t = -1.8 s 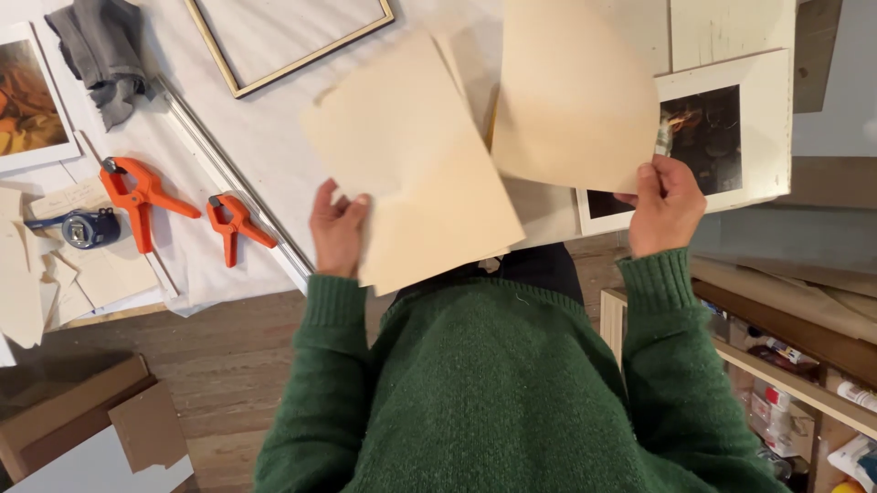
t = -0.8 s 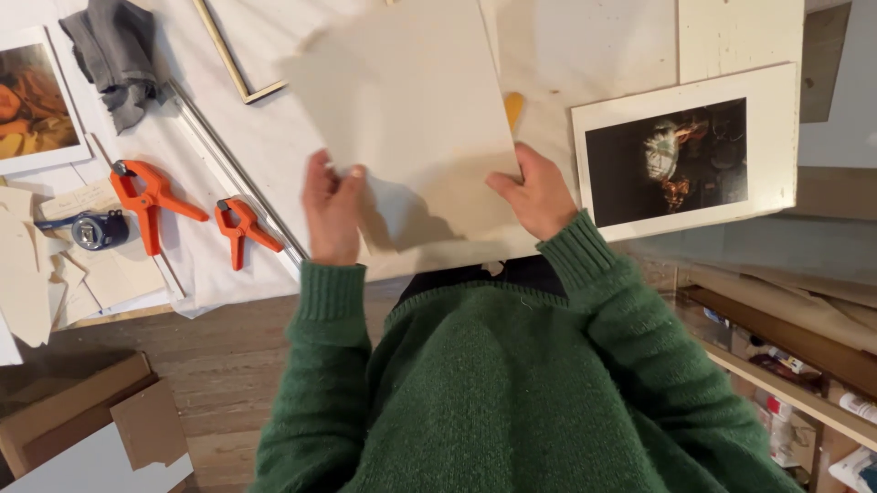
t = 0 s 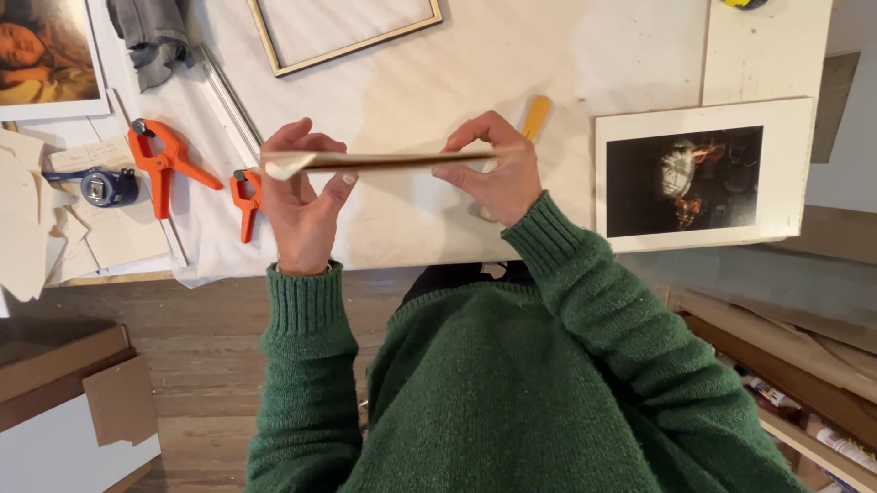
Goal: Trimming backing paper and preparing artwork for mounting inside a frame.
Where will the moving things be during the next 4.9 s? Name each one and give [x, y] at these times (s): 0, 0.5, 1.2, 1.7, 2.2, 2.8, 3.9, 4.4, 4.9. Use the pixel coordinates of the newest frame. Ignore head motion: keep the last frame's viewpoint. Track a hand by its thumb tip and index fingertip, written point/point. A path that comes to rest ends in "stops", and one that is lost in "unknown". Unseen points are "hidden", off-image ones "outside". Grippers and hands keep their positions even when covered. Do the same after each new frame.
stack of cream backing paper: [391, 162] [382, 158] [369, 154] [507, 135] [618, 240] [657, 254] [712, 237] [706, 221] [719, 148]
left hand: [355, 176]/[306, 125] [336, 173]/[318, 158] [330, 161]/[310, 136] [400, 171]/[405, 147] [533, 179]/[541, 168] [604, 173]/[612, 135] [605, 176]/[632, 164] [719, 97]/[719, 99] [622, 114]/[612, 126]
right hand: [438, 170]/[458, 149] [424, 165]/[438, 155] [409, 167]/[418, 153] [626, 127]/[615, 108] [725, 204]/[713, 136] [749, 239]/[742, 217] [796, 255]/[811, 226] [716, 310]/[680, 294] [770, 251]/[754, 245]

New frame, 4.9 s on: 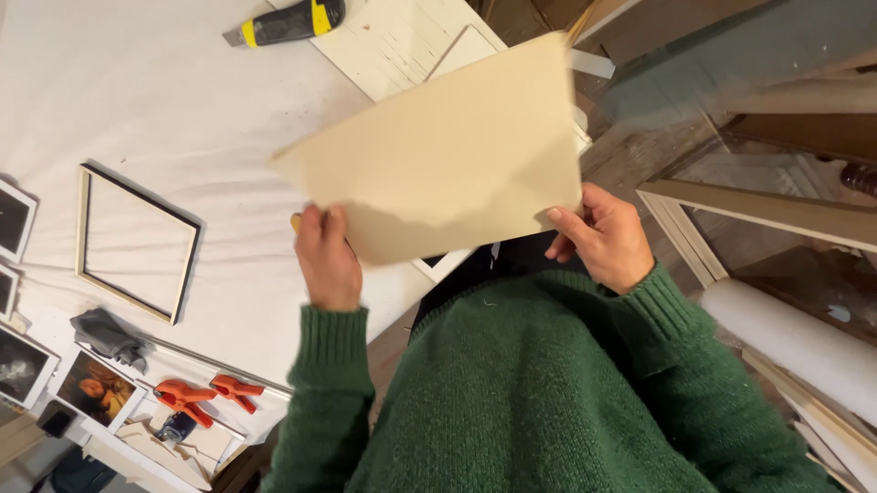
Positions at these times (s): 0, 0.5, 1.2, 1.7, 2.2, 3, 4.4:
stack of cream backing paper: [438, 157] [431, 206] [436, 188] [435, 191] [440, 186] [451, 170] [455, 170]
left hand: [336, 209]/[340, 219] [369, 277]/[372, 270] [376, 265]/[380, 262] [377, 263]/[380, 262] [378, 261]/[379, 259] [381, 247]/[386, 246] [383, 245]/[390, 241]
right hand: [555, 212]/[550, 204] [542, 205]/[542, 204] [550, 186]/[552, 191] [551, 184]/[555, 191] [554, 183]/[559, 190] [565, 175]/[568, 183] [570, 174]/[573, 184]

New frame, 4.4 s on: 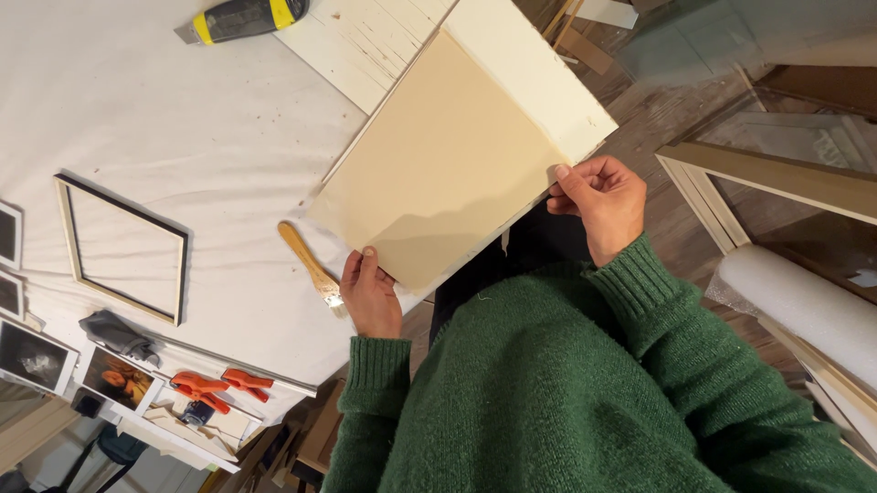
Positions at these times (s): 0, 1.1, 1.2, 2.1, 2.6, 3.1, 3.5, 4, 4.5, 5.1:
metal ruler: [233, 366] [233, 366] [233, 366] [233, 366] [233, 366] [233, 366] [232, 373] [206, 368] [421, 203] [483, 231]
left hand: [367, 250]/[374, 245] [367, 251]/[374, 246] [367, 251]/[373, 246] [339, 296]/[349, 285] [263, 384]/[259, 395] [247, 380]/[216, 402] [267, 391]/[228, 401] [259, 398]/[238, 390] [372, 349]/[372, 322] [436, 344]/[436, 329]
right hand: [563, 168]/[568, 178] [565, 164]/[570, 175] [565, 164]/[570, 175] [589, 150]/[579, 170] [583, 186]/[557, 212] [479, 275]/[488, 284] [449, 296]/[463, 300] [425, 311]/[439, 304] [372, 312]/[366, 296] [484, 264]/[457, 263]

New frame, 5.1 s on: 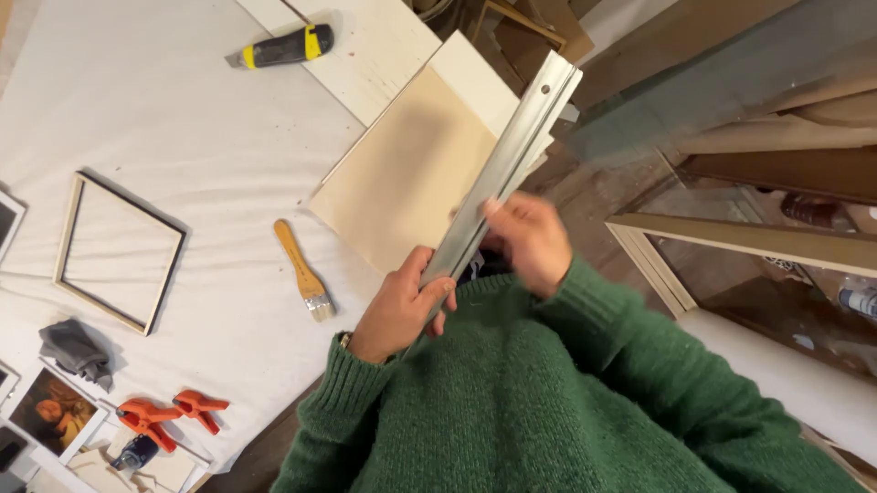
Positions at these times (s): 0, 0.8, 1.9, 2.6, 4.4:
metal ruler: [491, 192] [357, 119] [422, 223] [450, 181] [440, 33]
black and yellow utility knife: [284, 48] [284, 48] [284, 48] [284, 48] [318, 37]
left hand: [449, 280]/[448, 272] [320, 80]/[345, 61] [350, 169]/[356, 191] [323, 56]/[328, 75] [457, 168]/[460, 147]
right hand: [496, 198]/[471, 206] [438, 201]/[459, 201] [444, 265]/[450, 263] [560, 271]/[560, 274] [360, 36]/[345, 3]

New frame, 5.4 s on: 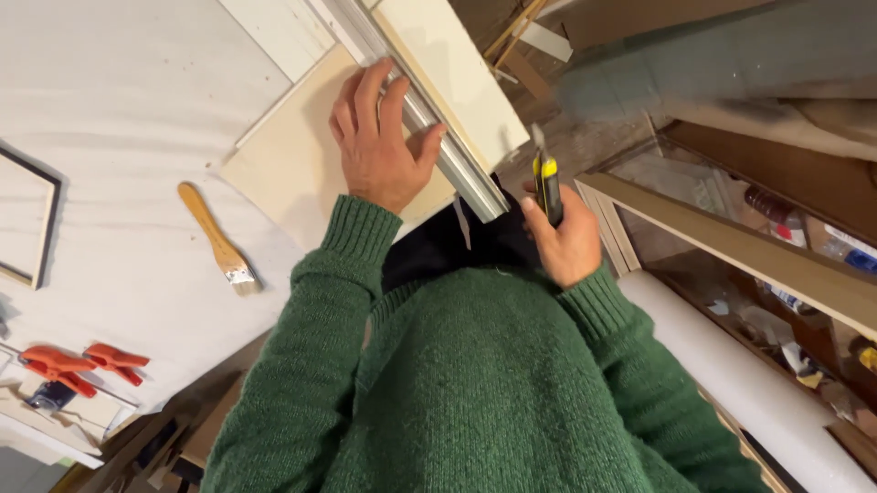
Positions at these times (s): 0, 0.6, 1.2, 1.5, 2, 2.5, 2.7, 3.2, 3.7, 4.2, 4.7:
metal ruler: [408, 99] [421, 91] [414, 86] [414, 85] [412, 80] [406, 73] [405, 72] [400, 69] [397, 66] [399, 67] [406, 70]
black and yellow utility knife: [548, 189] [535, 198] [528, 195] [523, 192] [522, 188] [524, 182] [506, 124] [442, 60] [434, 57] [434, 56] [446, 54]
left hand: [441, 127]/[401, 82] [457, 166]/[413, 74] [465, 173]/[413, 72] [466, 171]/[413, 71] [466, 169]/[412, 67] [464, 168]/[412, 65] [461, 169]/[412, 67] [456, 167]/[413, 63] stops
right hand: [526, 206]/[535, 208] [534, 214]/[537, 170] [528, 213]/[531, 167] [526, 210]/[527, 164] [528, 208]/[528, 163] [532, 199]/[530, 156] [510, 146]/[515, 98] [450, 81]/[447, 29] [438, 80]/[433, 27] [440, 81]/[435, 29] [454, 79]/[453, 28]

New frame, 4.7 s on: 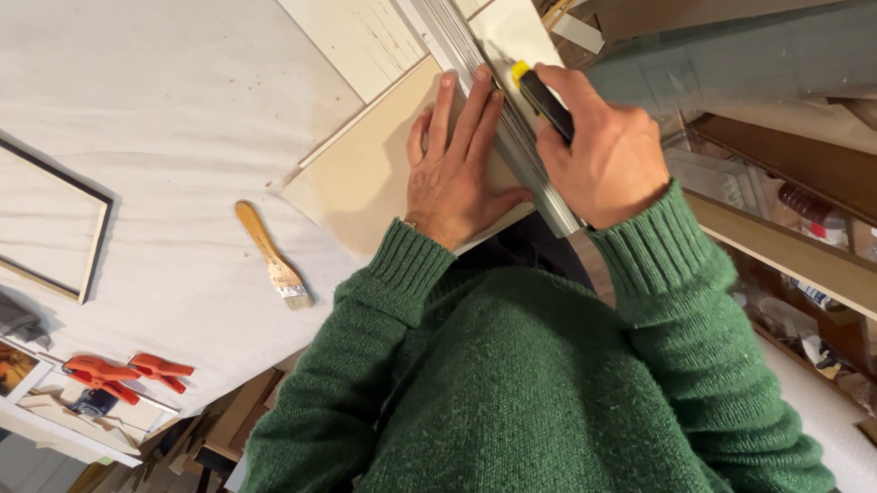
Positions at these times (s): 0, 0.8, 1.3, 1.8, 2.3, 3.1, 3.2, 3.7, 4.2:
black and yellow utility knife: [541, 99] [610, 238] [606, 237] [606, 237] [578, 145] [530, 104] [530, 103] [605, 208] [604, 233]
right hand: [546, 122]/[550, 68] [608, 253]/[616, 209] [608, 254]/[613, 207] [607, 255]/[613, 205] [576, 165]/[583, 114] [531, 126]/[531, 70] [533, 125]/[530, 70] [600, 223]/[610, 176] [606, 254]/[609, 206]

